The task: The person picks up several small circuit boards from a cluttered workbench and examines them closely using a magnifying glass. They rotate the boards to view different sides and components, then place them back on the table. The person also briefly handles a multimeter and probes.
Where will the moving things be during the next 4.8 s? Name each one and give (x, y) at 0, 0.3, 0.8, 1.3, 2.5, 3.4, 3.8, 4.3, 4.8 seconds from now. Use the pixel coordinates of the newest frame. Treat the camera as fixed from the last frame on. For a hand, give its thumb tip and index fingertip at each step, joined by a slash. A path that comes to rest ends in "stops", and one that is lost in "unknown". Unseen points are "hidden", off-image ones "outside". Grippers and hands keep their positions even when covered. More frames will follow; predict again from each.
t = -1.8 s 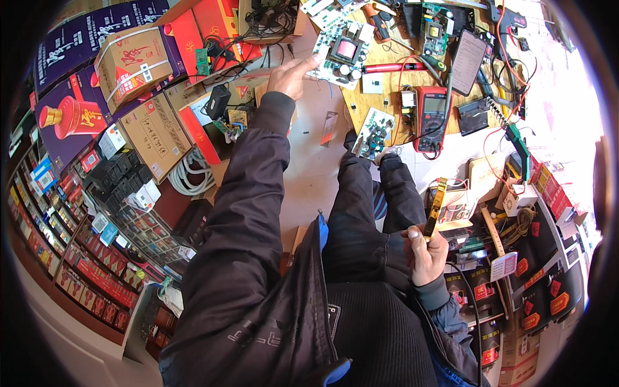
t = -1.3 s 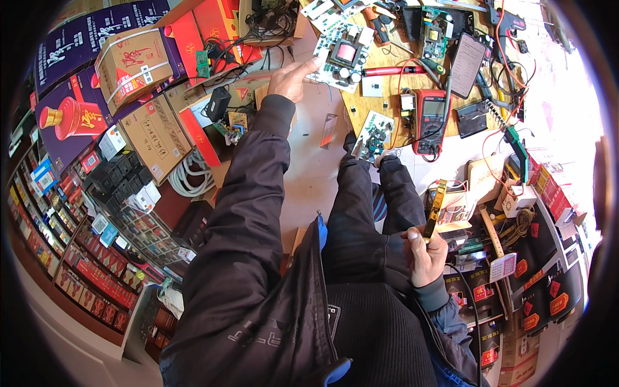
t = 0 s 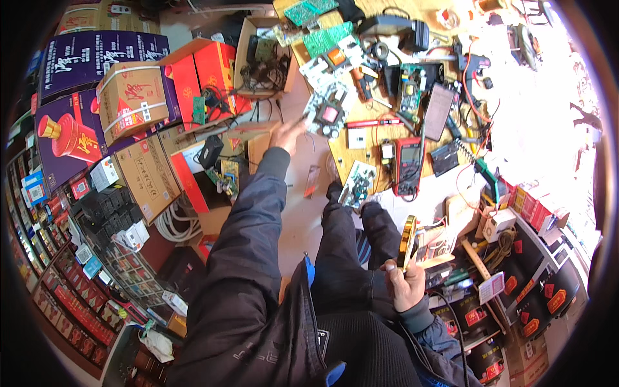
gold-rimmed magnifying glass: (407, 240) (403, 235) (393, 231) (395, 229) (470, 259) (493, 279) (495, 279) (491, 281) (488, 281)
green-backed circuit board with yellow transformer: (309, 10) (309, 10) (309, 10) (311, 8) (461, 293) (474, 345) (462, 361) (452, 370) (448, 381)
left hand: (307, 122)/(306, 119) (307, 123)/(306, 124) (276, 85)/(274, 80) (299, 26)/(291, 13) (376, 278)/(411, 232) (406, 333)/(433, 285) (385, 339)/(428, 288) (364, 339)/(421, 292) (351, 349)/(422, 304)
right hand: (391, 264)/(386, 269) (388, 266)/(382, 265) (379, 260)/(375, 254) (384, 258)/(382, 248) (456, 287)/(449, 284) (477, 299)/(467, 301) (478, 300)/(466, 301) (472, 301)/(460, 302) (468, 302)/(457, 302)

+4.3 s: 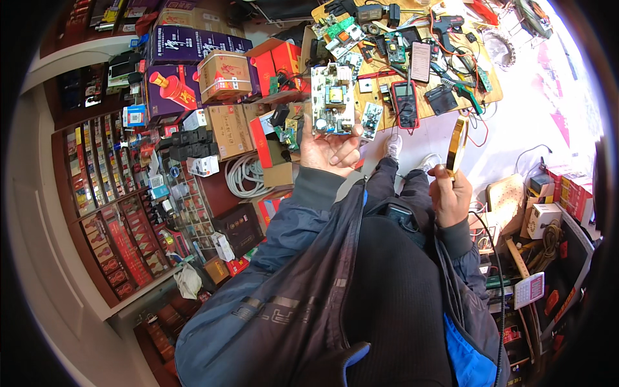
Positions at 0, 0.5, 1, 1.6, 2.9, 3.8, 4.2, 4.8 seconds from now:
green-backed circuit board with yellow transformer: (333, 100) (327, 102) (329, 104) (333, 107) (335, 112) (340, 112) stops
left hand: (301, 113)/(357, 116) (292, 117)/(354, 118) (295, 121)/(357, 120) (302, 124)/(358, 121) (298, 126)/(359, 129) (301, 125)/(358, 129) (308, 123)/(365, 128) (309, 124)/(364, 129)
right hand: (440, 167)/(432, 174) (436, 167)/(428, 173) (436, 168)/(428, 175) (437, 170)/(429, 177) (438, 173)/(430, 180) (433, 179)/(427, 183) (439, 177)/(429, 180) (438, 174)/(431, 182)

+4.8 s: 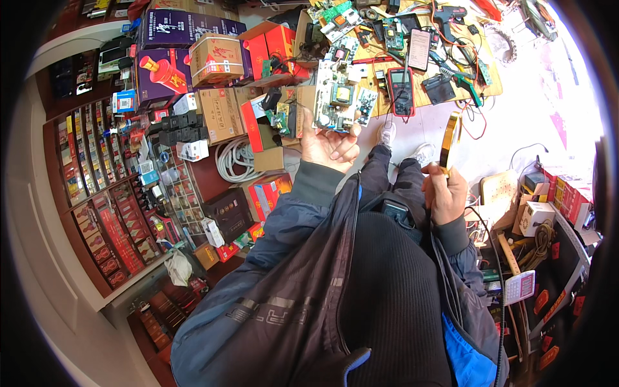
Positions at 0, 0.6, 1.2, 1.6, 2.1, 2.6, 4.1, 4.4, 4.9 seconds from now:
gold-rimmed magnifying glass: (451, 140) (450, 141) (424, 133) (418, 111) (418, 107) (411, 98) (415, 94) (425, 102) (481, 146)
green-backed circuit board with yellow transformer: (337, 96) (338, 101) (333, 97) (326, 29) (340, 7) stops
long beige circuit board: (317, 12) (317, 12) (317, 12) (317, 12) (317, 12) (317, 12) outside (305, 18) (364, 75)
left hand: (299, 108)/(358, 114) (305, 114)/(359, 120) (315, 106)/(346, 113) (311, 29)/(331, 41) (329, 11)/(352, 17) (328, 19)/(341, 27) (283, 9)/(283, 10) (282, 28)/(282, 27) (331, 84)/(329, 83)
right hand: (434, 166)/(426, 173) (436, 170)/(428, 172) (420, 161)/(416, 160) (406, 132)/(404, 134) (403, 123)/(400, 129) (396, 114)/(394, 121) (400, 111)/(401, 120) (415, 121)/(415, 129) (470, 170)/(465, 170)

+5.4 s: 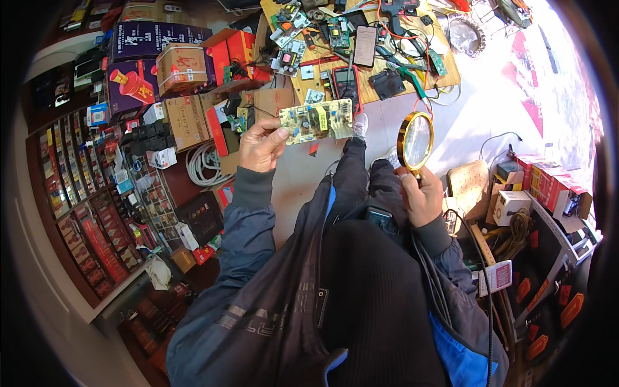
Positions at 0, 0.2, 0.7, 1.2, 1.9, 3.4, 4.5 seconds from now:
long beige circuit board: (316, 121) (317, 124) (316, 130) (317, 135) (317, 139) (317, 134) (335, 141)
left hand: (282, 130)/(282, 127) (282, 134)/(280, 130) (281, 137)/(280, 136) (287, 139)/(284, 139) (290, 141)/(288, 139) (293, 135)/(290, 135) (299, 139)/(300, 136)
right hand: (406, 175)/(399, 170) (404, 174)/(397, 169) (402, 175)/(394, 169) (402, 177)/(394, 172) (398, 174)/(392, 173) (401, 169)/(395, 169) (405, 167)/(400, 158)

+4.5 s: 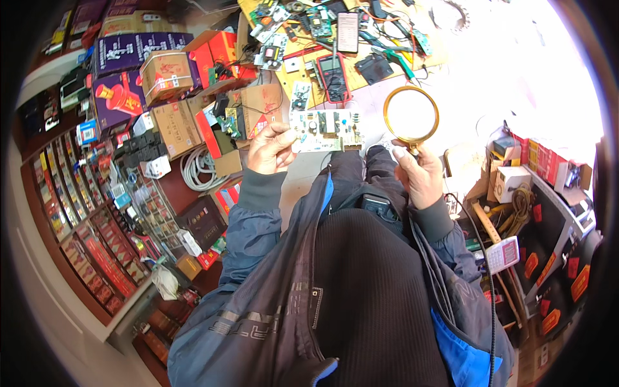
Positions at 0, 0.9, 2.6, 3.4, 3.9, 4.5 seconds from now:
gold-rimmed magnifying glass: (411, 114) (522, 162) hidden hidden hidden hidden
long beige circuit board: (325, 131) (485, 157) hidden hidden hidden hidden
left hand: (288, 133)/(288, 129) (463, 135)/(465, 128) unknown
right hand: (400, 150)/(394, 142) (501, 175)/(498, 175) unknown

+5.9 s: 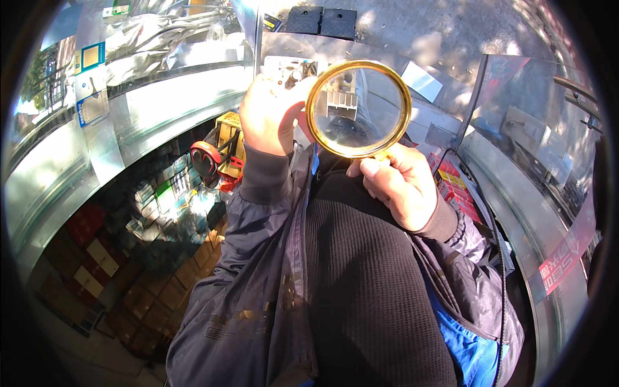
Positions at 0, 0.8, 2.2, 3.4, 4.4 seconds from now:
gold-rimmed magnifying glass: (358, 108) (354, 109) (348, 123) (352, 118) (349, 108)
long beige circuit board: (309, 85) (314, 90) (325, 105) (325, 103) (321, 97)
left hand: (310, 95)/(307, 78) (275, 88)/(292, 77) (306, 120)/(314, 104) (288, 93)/(311, 101) (293, 85)/(302, 95)
right hand: (369, 168)/(352, 165) (364, 165)/(349, 172) (362, 178)/(347, 186) (367, 176)/(350, 182) (363, 171)/(354, 167)

